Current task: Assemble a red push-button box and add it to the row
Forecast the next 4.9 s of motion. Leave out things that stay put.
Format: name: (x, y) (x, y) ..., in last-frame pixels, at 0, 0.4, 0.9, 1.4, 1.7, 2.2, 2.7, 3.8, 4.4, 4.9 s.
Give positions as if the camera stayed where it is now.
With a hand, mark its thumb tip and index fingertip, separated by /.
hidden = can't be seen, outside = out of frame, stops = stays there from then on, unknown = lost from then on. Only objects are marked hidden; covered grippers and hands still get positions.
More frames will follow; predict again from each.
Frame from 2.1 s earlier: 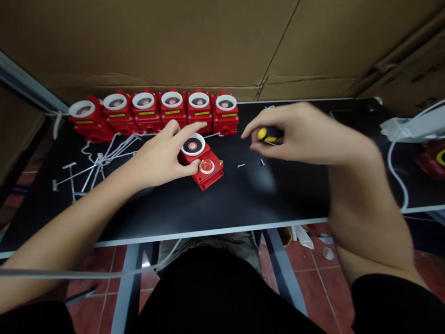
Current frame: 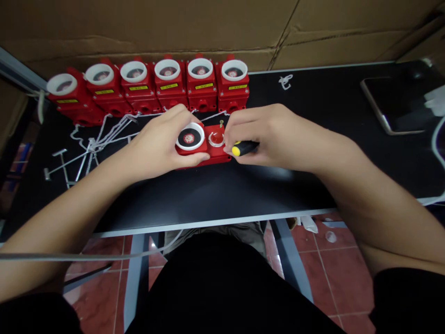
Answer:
red push-button box with white ring: (204, 147) (204, 145) (203, 145) (208, 142) (210, 141) (212, 141) (216, 145) stops
black and yellow screwdriver: (245, 148) (304, 65) (286, 74) (288, 77) (299, 54) (322, 40) (324, 60) (291, 85) (296, 98) (315, 91)
small silver screw: (227, 151) (227, 151) (227, 151) (232, 149) (234, 147) (236, 147) (241, 152) stops
left hand: (209, 157)/(198, 138) (208, 158)/(198, 136) (208, 157)/(198, 135) (212, 156)/(197, 127) (214, 153)/(197, 127) (216, 153)/(200, 127) (218, 158)/(206, 132) stops
right hand: (233, 154)/(225, 160) (270, 73)/(262, 96) (267, 60)/(265, 75) (264, 104)/(256, 54) outside/(242, 14) unknown

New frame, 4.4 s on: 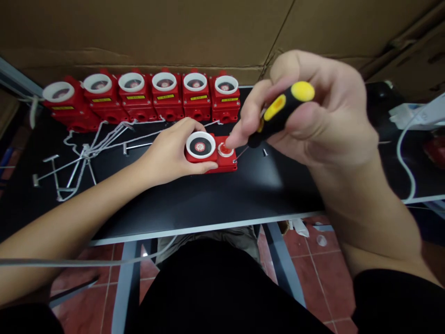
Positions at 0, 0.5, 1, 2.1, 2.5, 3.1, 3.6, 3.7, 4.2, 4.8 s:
red push-button box with white ring: (211, 153) (209, 153) (210, 152) (209, 154) (209, 153) (208, 152) (205, 153) (206, 153) (205, 154) (197, 154)
black and yellow screwdriver: (273, 119) (287, 114) (317, 90) (280, 109) (287, 120) (285, 115) (286, 107) (284, 104) (349, 47) (231, 144)
left hand: (213, 166)/(203, 139) (214, 166)/(201, 140) (212, 165)/(200, 140) (213, 165)/(200, 139) (214, 166)/(200, 139) (213, 165)/(198, 139) (194, 168)/(195, 140) (191, 168)/(194, 142) (200, 171)/(187, 144) (206, 172)/(185, 140)

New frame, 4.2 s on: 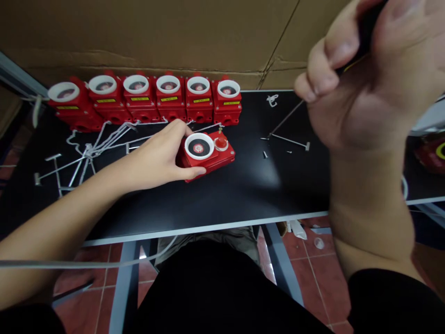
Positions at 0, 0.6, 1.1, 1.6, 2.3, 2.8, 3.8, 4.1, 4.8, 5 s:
red push-button box with white ring: (207, 155) (199, 155) (200, 164) (201, 165) (199, 158) (200, 160) (201, 164) stops
black and yellow screwdriver: (348, 58) (233, 145) (232, 142) (232, 141) (285, 134) (287, 130) (246, 136) (240, 148) (238, 142) (234, 147)
small silver screw: (265, 155) (265, 155) (265, 155) (265, 155) (265, 155) (265, 155) (229, 147) (226, 148) (218, 149) (216, 150)
left hand: (202, 171)/(190, 145) (209, 172)/(188, 141) (197, 172)/(174, 159) (203, 179)/(193, 165) (199, 171)/(194, 158) (200, 174)/(191, 159) (206, 182)/(202, 153) (206, 182)/(201, 153) (208, 182)/(199, 157) (207, 180)/(198, 157)
right hand: outside/(342, 33) (209, 166)/(209, 152) (214, 152)/(207, 150) (216, 149)/(204, 146) (269, 151)/(278, 149) (275, 147)/(278, 144) (235, 147)/(231, 149) (238, 154)/(233, 156) (221, 149)/(216, 151) (219, 152)/(212, 156)

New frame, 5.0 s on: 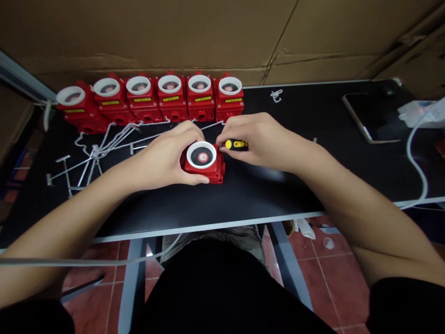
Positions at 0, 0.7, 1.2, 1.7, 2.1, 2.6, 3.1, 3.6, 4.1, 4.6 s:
black and yellow screwdriver: (236, 145) (261, 95) (265, 94) (263, 96) (265, 95) (253, 82) (242, 93) (247, 88) (234, 98) (241, 97)
right hand: (222, 150)/(215, 154) (257, 77)/(252, 99) (275, 74)/(255, 99) (258, 83)/(253, 99) (258, 82)/(251, 98) (228, 88)/(229, 91) (229, 66)/(235, 81) (230, 70)/(234, 73) (245, 62)/(228, 84) unknown

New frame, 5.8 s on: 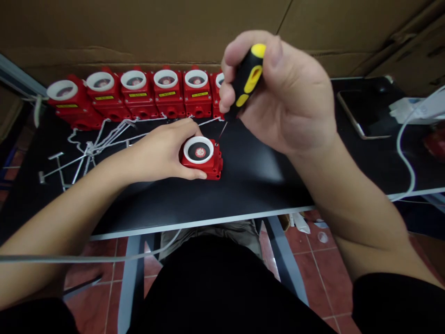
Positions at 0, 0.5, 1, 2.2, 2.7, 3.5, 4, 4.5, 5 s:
red push-button box with white ring: (201, 159) (201, 158) (201, 159) (201, 158) (200, 159) (188, 146) (187, 146) (188, 144) (195, 146)
black and yellow screwdriver: (245, 85) (261, 83) (249, 91) (255, 93) (247, 91) (305, 110) (281, 120) (248, 127) hidden
small silver screw: (265, 131) (265, 131) (265, 131) (265, 131) (265, 131) (265, 131) (264, 133) (224, 135) (218, 144)
left hand: (207, 175)/(198, 149) (207, 175)/(198, 149) (208, 175)/(196, 149) (208, 172)/(198, 149) (209, 174)/(197, 150) (191, 163)/(188, 138) (190, 163)/(187, 130) (184, 157)/(180, 135) (191, 158)/(190, 134)
right hand: (246, 31)/(234, 59) (251, 37)/(238, 51) (232, 31)/(250, 56) (264, 54)/(233, 53) (237, 77)/(267, 49) (282, 133)/(290, 130) (263, 139)/(270, 134) (235, 136)/(231, 142) (226, 140)/(223, 149)

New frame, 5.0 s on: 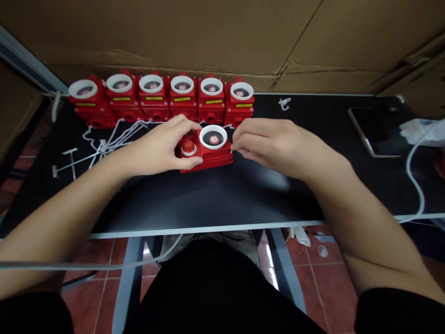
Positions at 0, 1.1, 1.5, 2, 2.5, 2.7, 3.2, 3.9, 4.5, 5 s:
red push-button box with white ring: (205, 149) (219, 147) (217, 148) (216, 152) stops
black and yellow screwdriver: hidden (301, 100) (318, 86) (310, 93) (300, 91) (293, 93) (299, 94) (308, 109) (317, 118) (304, 115)
small silver screw: (232, 151) hidden hidden hidden (241, 164) stops
left hand: (201, 161)/(200, 138) (209, 157)/(211, 136) (206, 158)/(209, 136) (209, 166)/(213, 138) (208, 169)/(211, 143) (208, 171)/(212, 144) (208, 168)/(211, 143) (208, 169)/(212, 145) (209, 170)/(213, 138) (210, 169)/(212, 143)
right hand: (238, 147)/(233, 155) (316, 77)/(340, 41) (361, 23)/outside (342, 45)/(338, 16) (289, 67)/(304, 51) (268, 105)/(307, 56) (270, 84)/(307, 52) (271, 115)/(315, 87) unknown

